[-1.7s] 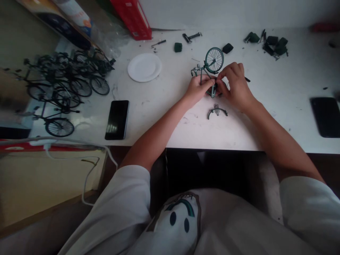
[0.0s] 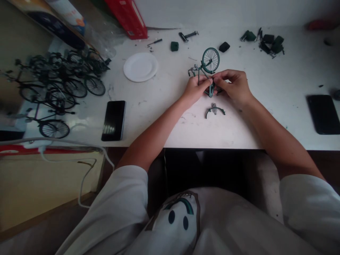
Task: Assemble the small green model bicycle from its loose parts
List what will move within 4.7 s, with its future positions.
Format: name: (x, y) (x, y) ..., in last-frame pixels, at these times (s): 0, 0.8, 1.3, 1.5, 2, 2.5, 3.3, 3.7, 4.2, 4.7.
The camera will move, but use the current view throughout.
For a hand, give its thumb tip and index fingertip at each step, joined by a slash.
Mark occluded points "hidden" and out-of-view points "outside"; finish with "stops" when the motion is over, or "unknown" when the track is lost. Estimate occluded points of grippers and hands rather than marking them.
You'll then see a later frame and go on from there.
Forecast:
green model bicycle frame with front wheel: (205, 73) (206, 73) (205, 71) (204, 70) (203, 68) (199, 68) stops
small black-handled screwdriver: hidden hidden hidden (240, 75) (240, 72) (222, 70) (220, 75) (221, 76) (221, 78) (219, 79)
left hand: (212, 77)/(212, 83) (213, 79)/(213, 82) (213, 76)/(214, 77) (212, 75)/(213, 76) (213, 73)/(212, 75) (208, 70)/(208, 72) (207, 73)/(208, 73) (207, 72)/(208, 73) (210, 73)/(210, 75) (211, 73)/(211, 75)
right hand: (211, 77)/(213, 80) (209, 79)/(213, 80) (218, 73)/(221, 72) (232, 66)/(233, 71) (236, 64)/(242, 72) (221, 73)/(218, 71) (218, 76)/(214, 76) (218, 77)/(214, 77) (215, 76)/(219, 83) (213, 77)/(217, 78)

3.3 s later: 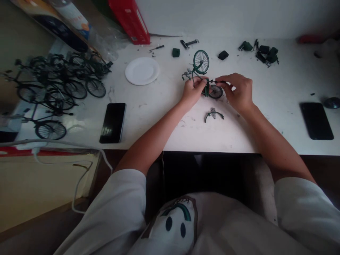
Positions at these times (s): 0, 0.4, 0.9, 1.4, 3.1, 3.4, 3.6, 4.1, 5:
green model bicycle frame with front wheel: (198, 74) (199, 74) (201, 75) (201, 75) (200, 74) (202, 75) (204, 74) (200, 71) (197, 67)
left hand: (206, 79)/(208, 79) (207, 78)/(208, 79) (209, 79)/(209, 81) (210, 79)/(210, 81) (210, 85)/(208, 81) (210, 86)/(209, 81) (208, 84)/(209, 80) (207, 81)/(206, 77) (210, 78)/(205, 74)
right hand: (217, 83)/(213, 82) (217, 83)/(213, 83) (214, 82)/(218, 88) (213, 83)/(216, 84) (213, 84)/(215, 95) (214, 76)/(214, 96) (217, 74)/(214, 95) (213, 87)/(212, 91) (212, 70)/(215, 92)

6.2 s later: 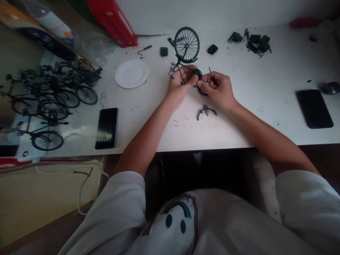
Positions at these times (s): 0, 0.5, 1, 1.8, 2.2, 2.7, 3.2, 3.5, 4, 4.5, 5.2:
green model bicycle frame with front wheel: (186, 64) (199, 57) (194, 60) (192, 61) (193, 63) (192, 65) (189, 63) (189, 63) (187, 59) stops
small black-handled screwdriver: (212, 76) (221, 72) (217, 80) (216, 84) (216, 83) (216, 84) (216, 82) (227, 70) (228, 78) (223, 78) (218, 77)
left hand: (198, 76)/(194, 69) (200, 74)/(197, 72) (204, 74)/(200, 68) (204, 71)/(198, 62) (204, 72)/(198, 69) (202, 72)/(196, 72) (198, 70)/(194, 69) (196, 68)/(192, 68) (192, 74)/(192, 65) (191, 76)/(190, 68) (197, 78)/(195, 71)
right hand: (196, 80)/(202, 82) (206, 72)/(211, 77) (203, 79)/(207, 80) (198, 81)/(206, 82) (198, 81)/(206, 83) (198, 81)/(206, 83) (196, 81)/(205, 82) (213, 64)/(215, 69) (218, 92)/(219, 89) (212, 85)/(211, 80) (213, 78)/(211, 76)

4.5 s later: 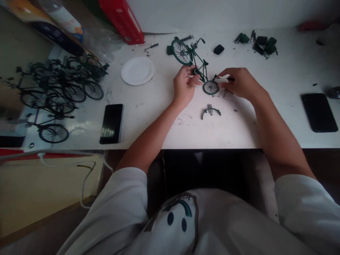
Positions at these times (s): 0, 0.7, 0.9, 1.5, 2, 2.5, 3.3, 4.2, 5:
green model bicycle frame with front wheel: (193, 59) (195, 60) (197, 59) (207, 66) (208, 67) (207, 67) (205, 65) (199, 60) (197, 59)
small black-handled screwdriver: (228, 79) (223, 78) (224, 76) (226, 74) (226, 74) (226, 75) (229, 72) (218, 86) (222, 84)
loose spoked model wheel: (210, 87) (210, 87) (210, 87) (210, 87) (210, 87) (210, 87) (210, 87) (211, 87) (217, 77)
left hand: (197, 76)/(196, 67) (203, 77)/(200, 71) (203, 78)/(201, 70) (207, 82)/(206, 74) (207, 83)/(207, 75) (209, 84)/(207, 76) (205, 82)/(205, 75) (199, 79)/(200, 72) (199, 76)/(202, 66)
right hand: (217, 85)/(216, 80) (218, 78)/(216, 76) (214, 76)/(217, 76) (210, 72)/(215, 74) (210, 75)/(214, 76) (209, 74)/(214, 76) (212, 72)/(216, 69) (211, 93)/(213, 86) (214, 91)/(215, 92)

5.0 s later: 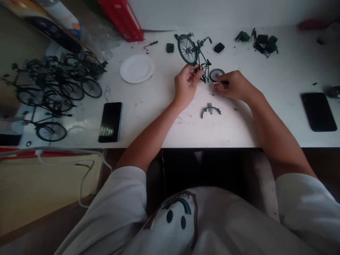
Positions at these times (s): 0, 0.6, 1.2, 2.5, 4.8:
small black-handled screwdriver: (223, 83) (222, 83) (222, 86) (215, 93) hidden
right hand: (214, 90)/(215, 90) (212, 88)/(217, 91) (214, 98)/(213, 96) (214, 96)/(211, 96) (306, 114)/(330, 104)

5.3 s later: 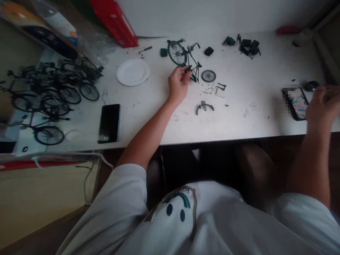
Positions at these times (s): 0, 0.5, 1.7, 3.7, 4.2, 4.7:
left hand: (189, 73)/(190, 68) (185, 72)/(184, 69) stops
right hand: (323, 87)/(323, 88) (221, 103)/(214, 106) (314, 104)/(310, 106) (222, 151)/(193, 185) (203, 70)/(204, 72) (205, 94)/(202, 95)

